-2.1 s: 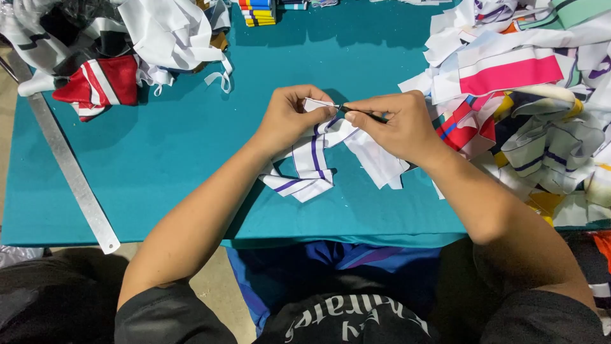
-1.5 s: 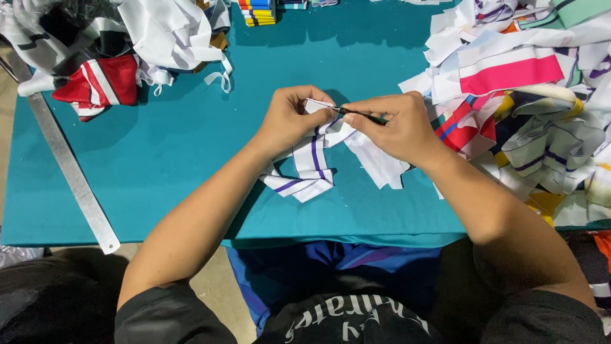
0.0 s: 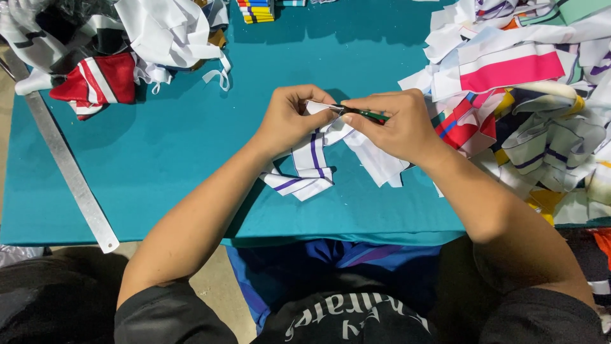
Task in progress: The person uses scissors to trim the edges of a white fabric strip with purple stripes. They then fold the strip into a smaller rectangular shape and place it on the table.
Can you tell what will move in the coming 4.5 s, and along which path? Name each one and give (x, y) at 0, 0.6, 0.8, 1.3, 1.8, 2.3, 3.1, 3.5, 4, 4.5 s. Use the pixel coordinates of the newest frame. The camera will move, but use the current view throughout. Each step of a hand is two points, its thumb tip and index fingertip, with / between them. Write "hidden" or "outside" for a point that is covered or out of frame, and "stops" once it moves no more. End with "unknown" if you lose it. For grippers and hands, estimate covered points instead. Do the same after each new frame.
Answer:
left hand: (337, 114)/(340, 108) (337, 117)/(341, 110) (338, 115)/(343, 108) (335, 112)/(341, 107) (334, 105)/(336, 103) (335, 107)/(337, 105) (333, 103)/(337, 101) stops

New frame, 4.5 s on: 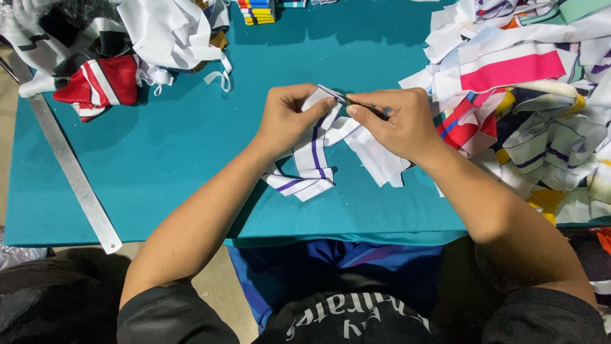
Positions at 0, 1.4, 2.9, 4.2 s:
left hand: (333, 101)/(337, 103) (326, 92)/(327, 83) (340, 105)/(343, 100) (340, 105)/(342, 102)

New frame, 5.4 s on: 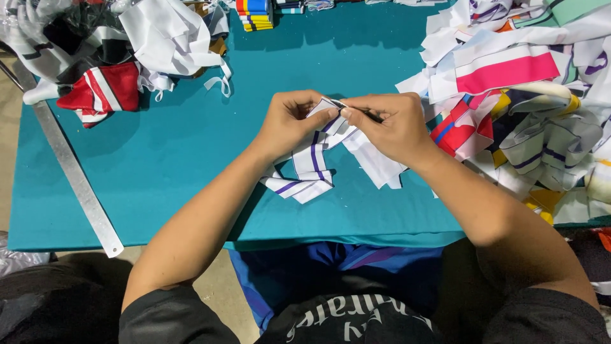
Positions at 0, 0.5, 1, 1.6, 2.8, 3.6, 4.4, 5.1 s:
small green thread snips: (357, 111) (358, 112) (357, 111) (357, 113) (356, 110) (366, 93) (362, 114) (401, 77)
left hand: (337, 110)/(342, 107) (334, 109)/(341, 104) (335, 112)/(341, 107) (336, 114)/(341, 110) (334, 109)/(340, 104) (329, 102)/(337, 102) (338, 125)/(348, 123) (327, 98)/(336, 102)
right hand: (348, 108)/(342, 103) (343, 110)/(340, 100) (348, 112)/(346, 107) (346, 109)/(345, 105) (347, 108)/(347, 103) (357, 93)/(357, 83) (347, 114)/(352, 123) (383, 72)/(393, 44)

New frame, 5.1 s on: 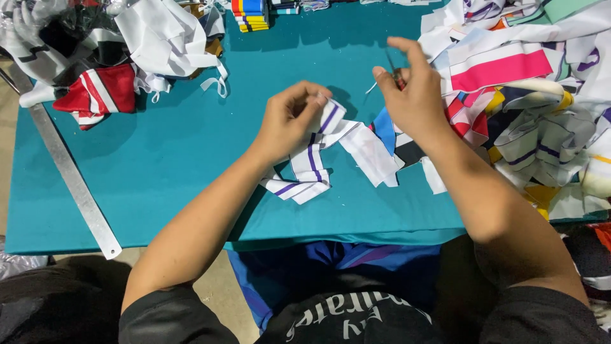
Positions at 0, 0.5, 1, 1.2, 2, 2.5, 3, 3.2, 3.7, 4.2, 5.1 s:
small green thread snips: (396, 75) (369, 80) (352, 97) (354, 99) (357, 104) (357, 105) (358, 104) (358, 104) (355, 107) stops
left hand: (323, 96)/(332, 101) (326, 107)/(331, 102) (328, 100)/(331, 94) (323, 94)/(325, 87) (324, 95)/(322, 89) (325, 96)/(325, 91) (326, 96)/(326, 90) (329, 102)/(330, 92) (330, 105)/(333, 99) (332, 106)/(335, 101) (333, 111)/(337, 105)
right hand: (378, 70)/(388, 42) (365, 82)/(357, 84) (346, 97)/(337, 91) (347, 95)/(336, 91) (347, 100)/(340, 96) (346, 99)/(340, 95) (347, 97)/(341, 96) (347, 98)/(341, 96) (344, 102)/(339, 98) (344, 103)/(338, 99) (342, 107)/(336, 103)

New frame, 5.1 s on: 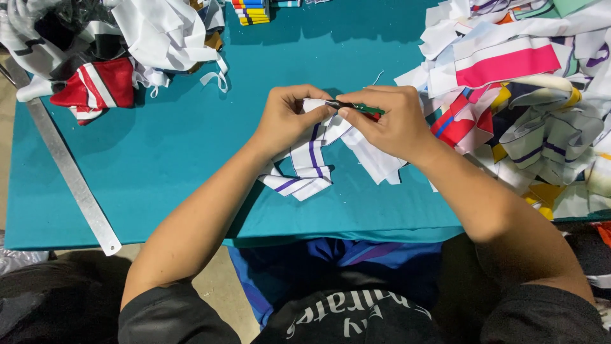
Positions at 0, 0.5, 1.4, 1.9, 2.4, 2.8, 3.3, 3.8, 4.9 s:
small green thread snips: (355, 107) (355, 107) (357, 104) (366, 104) (343, 118) (349, 114) (365, 108) (366, 99) (363, 97)
left hand: (335, 108)/(339, 102) (334, 109)/(339, 103) (335, 104)/(341, 96) (324, 95)/(329, 89) (315, 121)/(320, 119) (329, 113)/(333, 102) (328, 96)/(324, 71) (320, 84)/(326, 78) (315, 85)/(325, 84)
right hand: (344, 104)/(338, 99) (343, 105)/(335, 99) (347, 98)/(340, 95) (340, 104)/(345, 93) (340, 118)/(337, 121) (335, 114)/(333, 109) (344, 101)/(343, 108) (349, 95)/(345, 104) (361, 86)/(343, 82)

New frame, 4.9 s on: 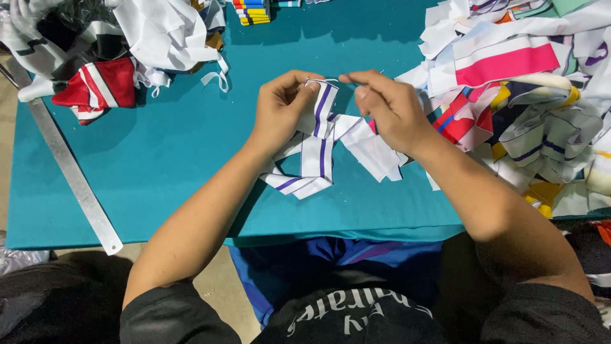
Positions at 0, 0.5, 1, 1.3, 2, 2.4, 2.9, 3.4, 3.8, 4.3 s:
left hand: (315, 84)/(325, 82) (322, 88)/(329, 82) (329, 97)/(330, 88) stops
right hand: (362, 85)/(344, 80) (351, 103)/(348, 93) (347, 99)/(344, 90) (349, 101)/(344, 92) (344, 104)/(343, 89) (341, 108)/(343, 90) (342, 105)/(342, 91) (342, 104)/(343, 91) (343, 98)/(342, 89) (345, 104)/(343, 91)

